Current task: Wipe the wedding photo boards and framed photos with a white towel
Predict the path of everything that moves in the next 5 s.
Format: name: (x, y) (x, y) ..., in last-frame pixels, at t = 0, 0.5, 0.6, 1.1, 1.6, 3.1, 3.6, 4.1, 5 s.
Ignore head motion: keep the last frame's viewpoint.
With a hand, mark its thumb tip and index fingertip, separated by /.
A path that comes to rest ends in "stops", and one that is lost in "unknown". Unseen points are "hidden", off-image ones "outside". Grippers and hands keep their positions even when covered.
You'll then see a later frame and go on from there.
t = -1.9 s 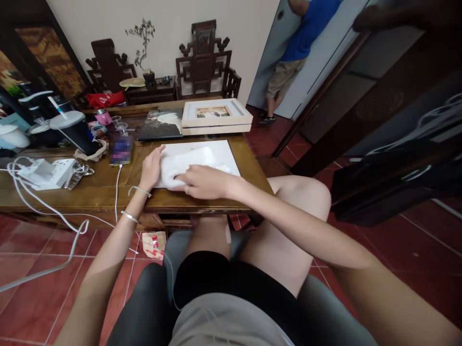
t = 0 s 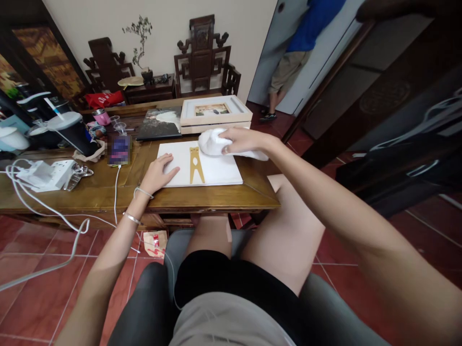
white towel: (222, 143) (228, 156) (224, 144) (230, 159) (218, 142) (197, 152) (178, 170) (182, 146) (174, 139)
left hand: (179, 169)/(177, 159) (179, 169)/(176, 159) (179, 169)/(176, 159) (179, 169)/(176, 159) (179, 168)/(176, 159) (170, 163)/(177, 159) (136, 144)/(151, 138) (137, 143)/(154, 140) (178, 168)/(176, 158)
right hand: (226, 152)/(223, 150) (237, 164)/(240, 160) (230, 151)/(229, 148) (237, 171)/(241, 166) (211, 154)/(204, 154) (193, 165)/(188, 170) (180, 186)/(174, 194) (175, 163)/(168, 163) (169, 146)/(164, 147)

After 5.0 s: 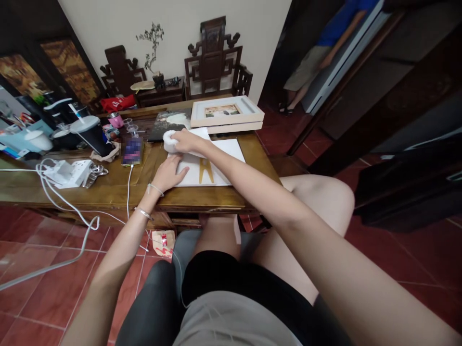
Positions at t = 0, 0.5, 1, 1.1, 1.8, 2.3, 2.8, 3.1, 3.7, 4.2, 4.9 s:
white towel: (185, 139) (249, 161) (233, 138) (231, 136) (231, 144) (244, 169) (231, 137) (243, 161) (232, 135) (240, 164) (242, 166)
right hand: (180, 146)/(175, 147) (253, 170)/(249, 171) (232, 147)/(230, 146) (231, 148)/(228, 148) (234, 155)/(232, 153) (259, 181)/(260, 179) (230, 148)/(224, 148) (246, 179)/(240, 181) (224, 147)/(219, 144) (244, 177)/(240, 181) (251, 184)/(250, 183)

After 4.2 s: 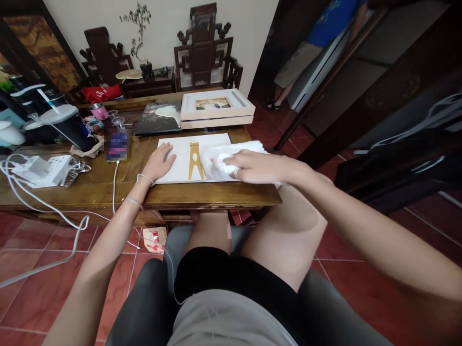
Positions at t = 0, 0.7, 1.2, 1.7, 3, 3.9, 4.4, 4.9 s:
white towel: (231, 160) (233, 161) (213, 138) (207, 159) (180, 165) (197, 132) (233, 154) (222, 133)
left hand: (175, 156)/(174, 148) (175, 156)/(175, 147) (175, 156)/(174, 147) (173, 156)/(176, 147) (143, 131)/(159, 130) (174, 154)/(172, 151) (176, 156)/(172, 149) (175, 155)/(171, 147)
right hand: (235, 173)/(231, 177) (241, 179)/(241, 179) (201, 142)/(195, 143) (199, 178)/(189, 178) (176, 182)/(167, 185) (194, 134)/(195, 133) (230, 174)/(223, 175) (217, 140)/(211, 140)

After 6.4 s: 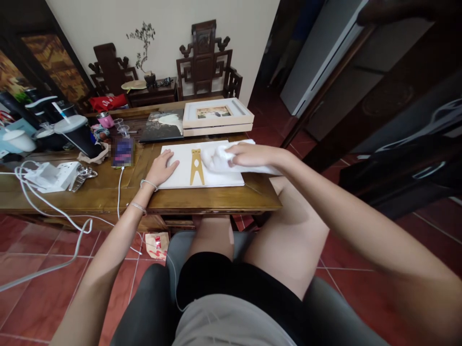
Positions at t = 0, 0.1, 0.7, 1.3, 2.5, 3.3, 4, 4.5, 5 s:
white towel: (228, 158) (225, 146) (235, 170) (214, 152) (199, 161) (198, 164) (186, 171) (178, 142) (223, 140)
left hand: (178, 162)/(175, 154) (178, 162)/(175, 154) (178, 162)/(176, 154) (178, 162)/(176, 154) (174, 164)/(176, 154) (171, 158)/(177, 154) (152, 143)/(165, 143) (174, 160)/(178, 159) (177, 163)/(177, 158)
right hand: (232, 164)/(230, 165) (225, 153)/(221, 154) (243, 178)/(243, 179) (203, 168)/(195, 167) (193, 177)/(185, 176) (194, 178)/(189, 180) (190, 186)/(184, 192) (159, 149)/(162, 144) (212, 141)/(209, 142)

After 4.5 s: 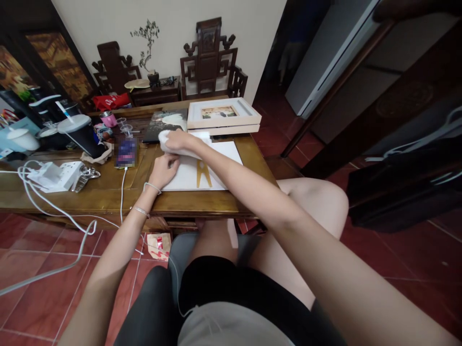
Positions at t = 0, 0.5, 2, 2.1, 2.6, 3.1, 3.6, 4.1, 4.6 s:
white towel: (183, 142) (229, 141) (233, 148) (231, 140) (244, 176) (233, 147) (227, 146) (220, 178) (207, 147)
right hand: (163, 149)/(165, 144) (218, 142)/(215, 142) (230, 156)/(226, 159) (224, 149)/(220, 151) (242, 192)/(234, 197) (223, 163)/(215, 164) (216, 157)/(209, 158) (213, 198)/(203, 200) (194, 166)/(187, 163)

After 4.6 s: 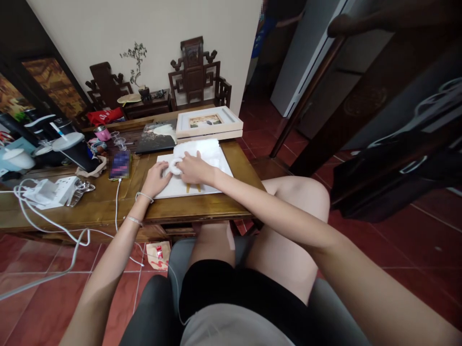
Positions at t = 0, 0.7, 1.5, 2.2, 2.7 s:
white towel: (195, 156) (194, 156) (179, 161) (184, 148) (217, 147)
left hand: (172, 172)/(173, 167) (170, 173)/(173, 167) (153, 158)/(160, 153) (170, 171)/(172, 166) (173, 173)/(171, 166)
right hand: (184, 173)/(178, 171) (178, 172)/(175, 169) (169, 178)/(163, 176) (166, 158)/(167, 154) (212, 151)/(208, 153)

